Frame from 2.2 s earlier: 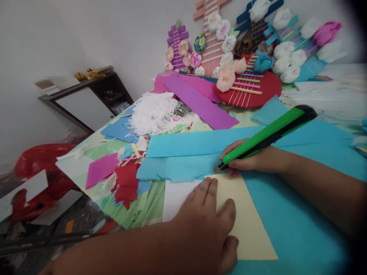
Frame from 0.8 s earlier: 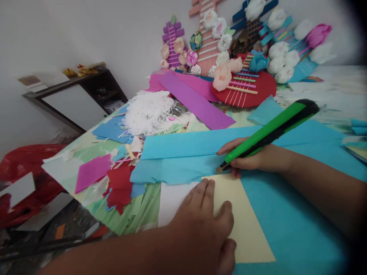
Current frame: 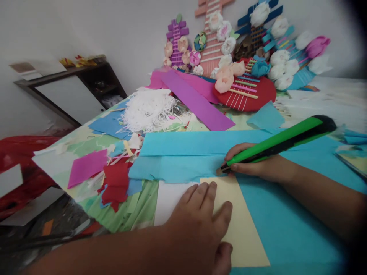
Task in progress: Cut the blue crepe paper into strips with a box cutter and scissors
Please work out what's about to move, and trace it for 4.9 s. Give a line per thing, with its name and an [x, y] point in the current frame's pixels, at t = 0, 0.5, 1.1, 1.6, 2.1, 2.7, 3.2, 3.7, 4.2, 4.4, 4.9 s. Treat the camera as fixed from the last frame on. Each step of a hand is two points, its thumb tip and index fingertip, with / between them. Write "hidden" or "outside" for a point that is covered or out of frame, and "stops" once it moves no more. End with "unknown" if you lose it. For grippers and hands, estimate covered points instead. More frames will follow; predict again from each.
green and black box cutter: [276, 144] [277, 144] [281, 146] [280, 144] [279, 140] [286, 141] [285, 141] [282, 139] [277, 142] stops
left hand: [230, 250]/[232, 204] [229, 253]/[229, 211] [249, 274]/[234, 209] [243, 268]/[233, 210] [240, 263]/[228, 205] [244, 252]/[232, 203] [240, 247]/[230, 200] [247, 234]/[235, 202] [257, 271]/[237, 201] [253, 270]/[236, 201] [250, 269]/[235, 200]
right hand: [230, 168]/[226, 161] [230, 168]/[228, 161] [231, 172]/[225, 164] [233, 170]/[229, 163] [235, 166]/[232, 159] [235, 163]/[233, 158] [235, 165]/[232, 158] [235, 162]/[232, 155] stops

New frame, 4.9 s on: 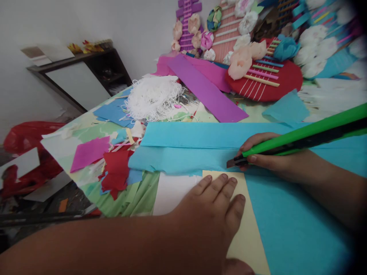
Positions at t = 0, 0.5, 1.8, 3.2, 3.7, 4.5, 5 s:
green and black box cutter: [305, 134] [311, 134] [320, 132] [324, 132] [324, 131] [322, 129] outside
left hand: outside/[243, 198] outside/[243, 200] [251, 274]/[243, 196] [240, 271]/[242, 198] [237, 255]/[249, 199] outside/[246, 200] outside/[241, 215]
right hand: [244, 157]/[241, 151] [244, 161]/[241, 154] [245, 163]/[240, 155] [251, 165]/[246, 158] [254, 165]/[249, 159] [258, 157]/[253, 152] [264, 156]/[266, 156]

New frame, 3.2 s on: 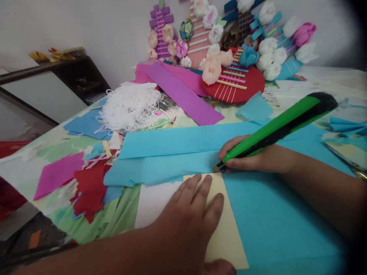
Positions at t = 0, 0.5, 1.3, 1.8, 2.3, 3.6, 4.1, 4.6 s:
green and black box cutter: [275, 130] [275, 129] [274, 127] [345, 134] [319, 160] [321, 168] [315, 166] [324, 162]
left hand: [225, 270]/[223, 196] [222, 254]/[228, 197] [235, 272]/[226, 199] [238, 271]/[222, 214] [234, 260]/[225, 206] [239, 267]/[225, 189] [237, 264]/[225, 187] [238, 265]/[223, 186]
right hand: [225, 164]/[221, 159] [227, 164]/[223, 159] [229, 157]/[227, 152] [233, 155]/[236, 155] [232, 162]/[236, 162] [234, 166]/[239, 167] [232, 165]/[237, 166] [234, 165]/[240, 165]

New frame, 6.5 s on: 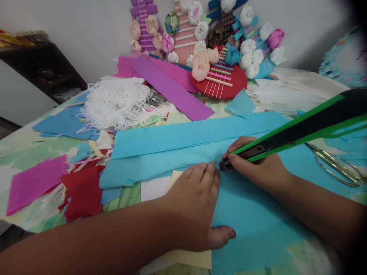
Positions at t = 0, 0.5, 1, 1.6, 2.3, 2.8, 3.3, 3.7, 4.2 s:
green and black box cutter: [291, 134] [298, 133] [292, 130] [285, 127] [291, 125] [284, 125] [294, 131] [293, 127] [297, 131]
right hand: [227, 156]/[230, 156] [228, 155]/[232, 156] [226, 160]/[231, 161] [228, 161]/[233, 163] [229, 159]/[232, 160] [229, 163]/[233, 165] [227, 167]/[237, 169] [229, 167]/[239, 170] [230, 168]/[240, 170]

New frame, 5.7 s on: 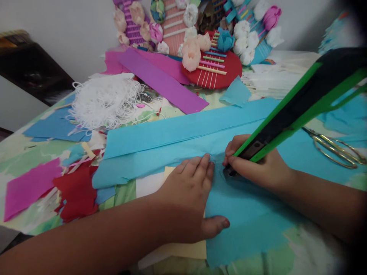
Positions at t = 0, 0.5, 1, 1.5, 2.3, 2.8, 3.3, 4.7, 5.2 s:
green and black box cutter: [294, 111] [294, 119] [285, 110] [298, 129] [290, 119] [283, 101] [290, 114] [278, 125] [282, 136]
left hand: [229, 224]/[213, 165] [227, 224]/[212, 166] [229, 224]/[212, 165] [228, 224]/[212, 166] [227, 224]/[212, 166] [228, 224]/[213, 166] [226, 223]/[214, 168] [220, 228]/[225, 190] [219, 227]/[226, 187]
right hand: [228, 160]/[235, 162] [224, 167]/[233, 167] [227, 161]/[238, 164] [225, 170]/[237, 172] [225, 169]/[242, 173] [229, 154]/[237, 158] [229, 163]/[235, 167] [226, 169]/[243, 172] [225, 176]/[235, 176]

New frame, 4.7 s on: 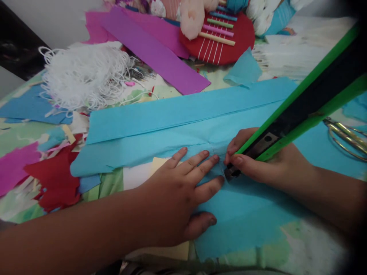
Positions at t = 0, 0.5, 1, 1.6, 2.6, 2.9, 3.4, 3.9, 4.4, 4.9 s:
green and black box cutter: [304, 103] [306, 120] [302, 110] [303, 124] [301, 107] [299, 104] [295, 117] [299, 122] [297, 101] [294, 108]
left hand: [214, 220]/[223, 181] [213, 219]/[224, 179] [214, 220]/[223, 180] [213, 219]/[224, 179] [212, 219]/[225, 187] [211, 219]/[226, 188] [212, 221]/[226, 188] [212, 220]/[226, 186] [212, 221]/[226, 187] [212, 220]/[227, 194]
right hand: [226, 159]/[245, 164] [224, 168]/[236, 167] [229, 166]/[242, 168] [227, 171]/[243, 172] [231, 166]/[246, 170] [235, 162]/[246, 170] [227, 175]/[250, 177] [221, 177]/[244, 177] [226, 171]/[246, 175] [230, 178]/[251, 180]

